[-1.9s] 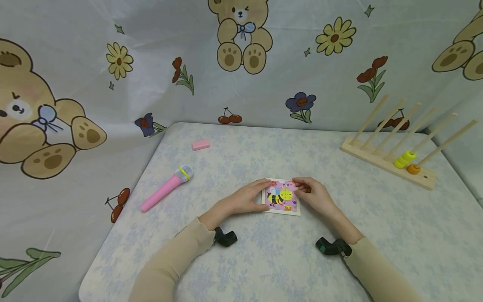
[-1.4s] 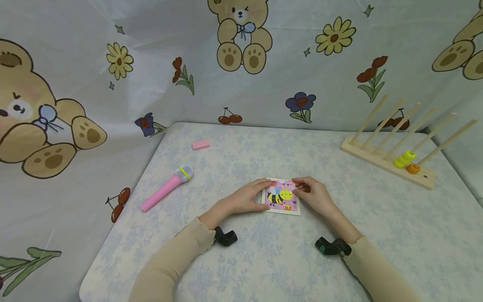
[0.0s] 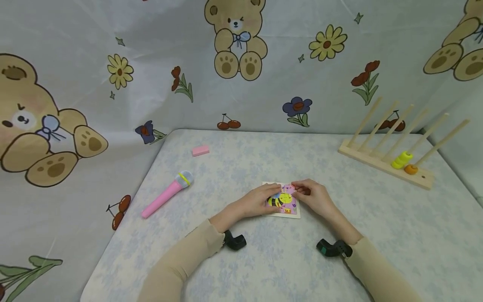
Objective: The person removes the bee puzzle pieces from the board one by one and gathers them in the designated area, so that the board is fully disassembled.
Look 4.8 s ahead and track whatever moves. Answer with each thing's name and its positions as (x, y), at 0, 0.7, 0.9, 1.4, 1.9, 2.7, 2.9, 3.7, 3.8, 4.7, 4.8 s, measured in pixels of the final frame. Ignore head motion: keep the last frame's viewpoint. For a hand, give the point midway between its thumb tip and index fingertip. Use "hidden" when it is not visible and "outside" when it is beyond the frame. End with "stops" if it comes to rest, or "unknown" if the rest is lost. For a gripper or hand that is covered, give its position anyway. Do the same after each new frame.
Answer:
pink corner puzzle piece with bee antenna: (289, 190) (288, 188) (290, 187) (314, 176) (356, 182) (360, 185) stops
right hand: (296, 190) (297, 189) (297, 188) (322, 176) (366, 181) (370, 181) (351, 175) (298, 200) stops

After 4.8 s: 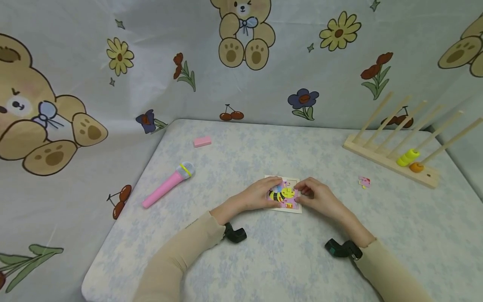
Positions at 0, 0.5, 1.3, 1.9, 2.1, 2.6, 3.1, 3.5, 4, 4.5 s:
yellow and pink bee face puzzle piece: (291, 193) (291, 193) (291, 193) (291, 191) (291, 191) (342, 189) (364, 201) stops
right hand: (299, 195) (299, 194) (298, 193) (299, 193) (299, 192) (351, 190) (374, 202) (376, 201) (366, 187) (300, 200)

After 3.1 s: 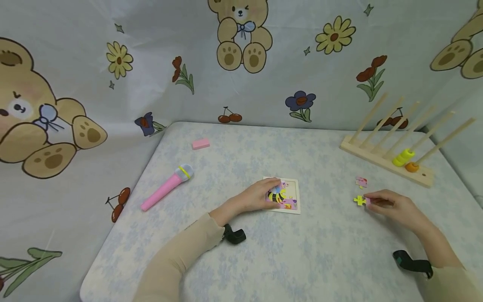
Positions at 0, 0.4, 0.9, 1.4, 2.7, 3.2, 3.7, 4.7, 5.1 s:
pink corner puzzle piece with orange honey pot: (291, 205) (291, 205) (291, 205) (291, 205) (290, 203) (291, 203) (291, 202) (348, 212) (371, 218)
right hand: (371, 201) (373, 201) (363, 186) (299, 201) (298, 205) (297, 205) (298, 204) (356, 211) (378, 219)

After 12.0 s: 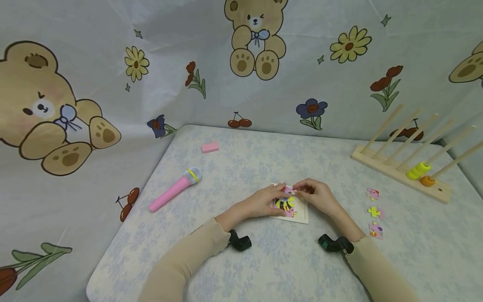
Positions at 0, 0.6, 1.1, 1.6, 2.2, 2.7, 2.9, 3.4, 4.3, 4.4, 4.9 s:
pink edge puzzle piece with blue wing tip: (289, 190) (292, 188) (331, 180) (346, 187) (349, 191) stops
right hand: (299, 191) (302, 187) (342, 183) (358, 188) (361, 192) (325, 193) (305, 202) (297, 208) stops

